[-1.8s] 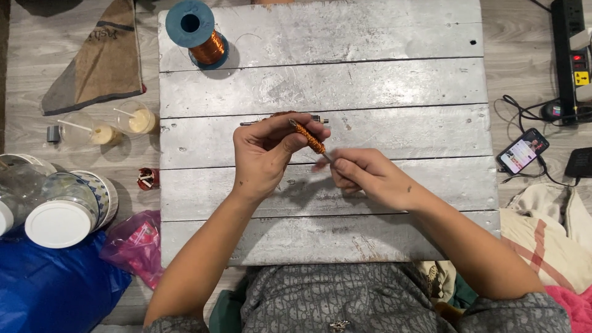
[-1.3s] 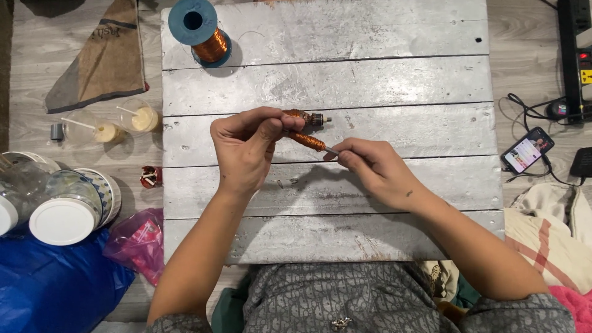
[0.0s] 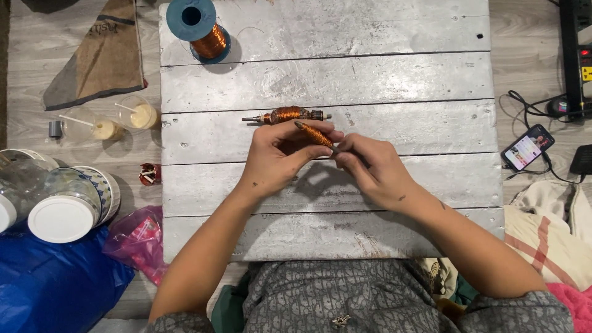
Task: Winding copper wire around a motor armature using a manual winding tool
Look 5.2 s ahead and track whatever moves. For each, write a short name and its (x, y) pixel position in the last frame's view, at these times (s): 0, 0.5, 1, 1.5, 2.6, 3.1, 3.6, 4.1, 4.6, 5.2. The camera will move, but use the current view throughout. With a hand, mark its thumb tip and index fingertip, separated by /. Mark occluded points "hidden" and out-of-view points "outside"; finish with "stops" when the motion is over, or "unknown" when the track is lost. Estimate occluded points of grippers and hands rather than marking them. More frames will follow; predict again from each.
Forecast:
metal winding rod wrapped with copper wire: (320, 138) (319, 138) (323, 134) (322, 139) (319, 147) (339, 138) (373, 149) (369, 189) (371, 197) (369, 202)
left hand: (334, 154)/(334, 128) (328, 148)/(326, 127) (305, 129)/(301, 110) (318, 144)/(314, 127) (318, 148)/(316, 128) (322, 149)/(316, 126) (277, 171)/(281, 165) (287, 216)/(281, 216) (302, 237)/(286, 228) (290, 231)/(282, 225)
right hand: (336, 153)/(338, 161) (343, 149)/(341, 152) (345, 148)/(349, 146) (344, 149)/(350, 144) (348, 158)/(339, 182) (374, 139)/(368, 141) (440, 156)/(436, 138) (445, 184)/(433, 168) (452, 186)/(441, 177) (441, 201)/(441, 184)

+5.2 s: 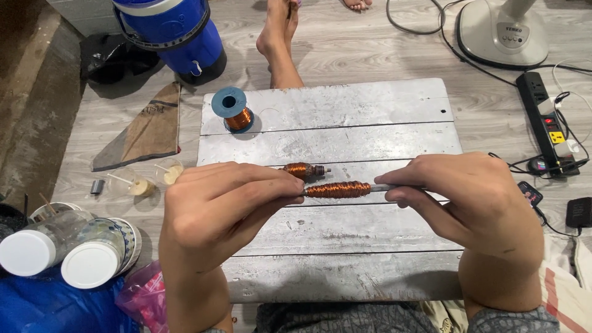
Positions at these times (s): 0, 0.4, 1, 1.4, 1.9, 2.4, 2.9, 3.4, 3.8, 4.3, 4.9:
metal winding rod wrapped with copper wire: (342, 190) (343, 191) (344, 194) (345, 195) (345, 196) (343, 193) (341, 196) (340, 194) (337, 197) (333, 216) (328, 225)
left hand: (298, 200)/(294, 188) (302, 201)/(295, 191) (305, 202)/(294, 194) (307, 207)/(297, 196) (307, 206)/(296, 196) (304, 201)/(294, 191) (306, 203)/(291, 195) (324, 214)/(325, 178) (325, 200)/(333, 189) (331, 217)/(334, 207) (332, 230)/(336, 198)
right hand: (390, 199)/(386, 186) (392, 199)/(385, 185) (391, 200)/(384, 187) (396, 198)/(385, 187) (392, 203)/(384, 193) (386, 202)/(383, 192) (385, 208)/(380, 199) (386, 201)/(376, 197) (361, 195)/(364, 193) (353, 230)/(356, 220) (350, 220)/(354, 244)

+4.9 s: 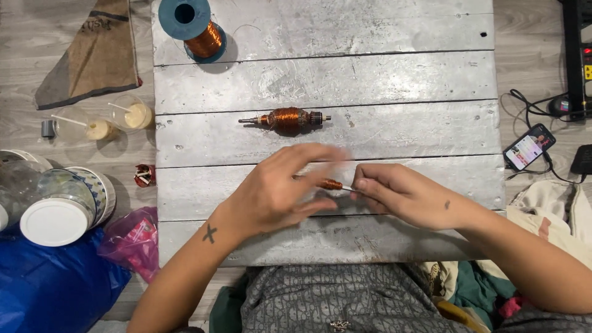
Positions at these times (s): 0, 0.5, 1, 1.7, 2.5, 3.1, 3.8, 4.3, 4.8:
metal winding rod wrapped with copper wire: (331, 184) (332, 177) (334, 179) (329, 177) (328, 177) (338, 171) (334, 183) (332, 178) (328, 181)
left hand: (338, 196)/(347, 162) (339, 202)/(346, 145) (327, 185)/(334, 179) (325, 180)/(331, 176) (320, 182)/(324, 173) (295, 178)/(295, 168) (325, 197)/(331, 175) (318, 183)/(324, 173) (325, 188)/(336, 172)
right hand: (360, 179)/(363, 208) (361, 179)/(359, 196) (357, 180)/(363, 177) (348, 186)/(360, 176) (359, 180)/(368, 177) (377, 178)/(383, 175) (360, 197)/(374, 178) (362, 175)/(368, 174) (364, 180)/(367, 179)

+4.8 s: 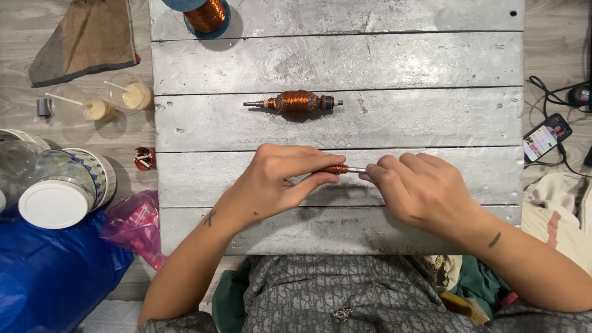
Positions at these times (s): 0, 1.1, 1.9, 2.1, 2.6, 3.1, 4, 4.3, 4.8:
left hand: (333, 177)/(346, 161) (329, 185)/(339, 162) (331, 176)/(358, 130) (331, 179)/(340, 165) (333, 184)/(337, 140) (336, 195)/(332, 120) (328, 194)/(320, 110) (318, 191)/(327, 145) (325, 190)/(331, 170)
right hand: (373, 168)/(377, 167) (362, 186)/(375, 181) (363, 182)/(377, 176) (362, 183)/(377, 175) (365, 182)/(380, 174) (365, 183)/(380, 175) (376, 178)/(388, 171) (377, 182)/(390, 177) (375, 177)/(391, 176)

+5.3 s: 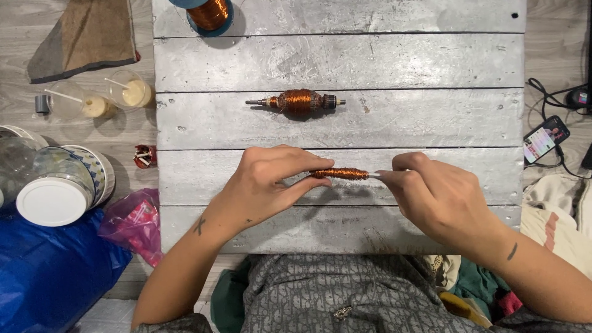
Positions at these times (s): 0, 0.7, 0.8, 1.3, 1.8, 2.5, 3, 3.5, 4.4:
metal winding rod wrapped with copper wire: (348, 173) (356, 176) (358, 176) (368, 171) (408, 156) (413, 153) (380, 172) (364, 180) (360, 165)
small copper wire bundle: hidden (300, 171) (298, 171) (301, 164) (267, 146) (185, 171) stops
left hand: (324, 186)/(329, 165) (305, 186)/(311, 160) (304, 186)/(309, 159) (280, 173)/(287, 160) (238, 148)/(235, 154) (164, 136)/(150, 109) (366, 186)/(366, 163) (364, 185)/(355, 178) (345, 175)/(352, 154)
right hand: (387, 175)/(396, 175) (392, 173)/(399, 174) (392, 174)/(403, 176) (399, 172)/(412, 171) (439, 150)/(455, 158) (444, 149)/(457, 153) (409, 169)/(424, 165) (385, 186)/(398, 176) (396, 163)/(400, 155)

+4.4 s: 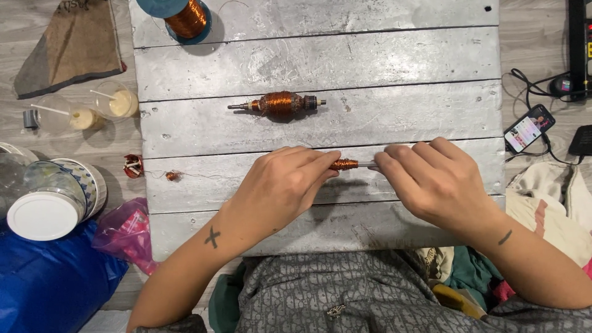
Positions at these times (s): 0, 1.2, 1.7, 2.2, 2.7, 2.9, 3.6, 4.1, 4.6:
metal winding rod wrapped with copper wire: (344, 164) (343, 166) (342, 161) (342, 157) (347, 154) (367, 143) (370, 136) (368, 134) (372, 128)
left hand: (329, 174)/(335, 154) (335, 173)/(345, 158) (335, 169)/(341, 155) (331, 165)/(338, 150) (336, 160)/(343, 145) (348, 144)/(360, 134) (346, 138)/(354, 130) (343, 132)/(352, 128) (349, 133)/(353, 123)
right hand: (379, 161)/(382, 152) (368, 169)/(377, 155) (372, 163)/(384, 160) (378, 162)/(385, 156) (385, 154)/(392, 153) (407, 150)/(401, 143) (396, 148)/(398, 131) (396, 143)/(391, 129) (401, 129)/(402, 125)

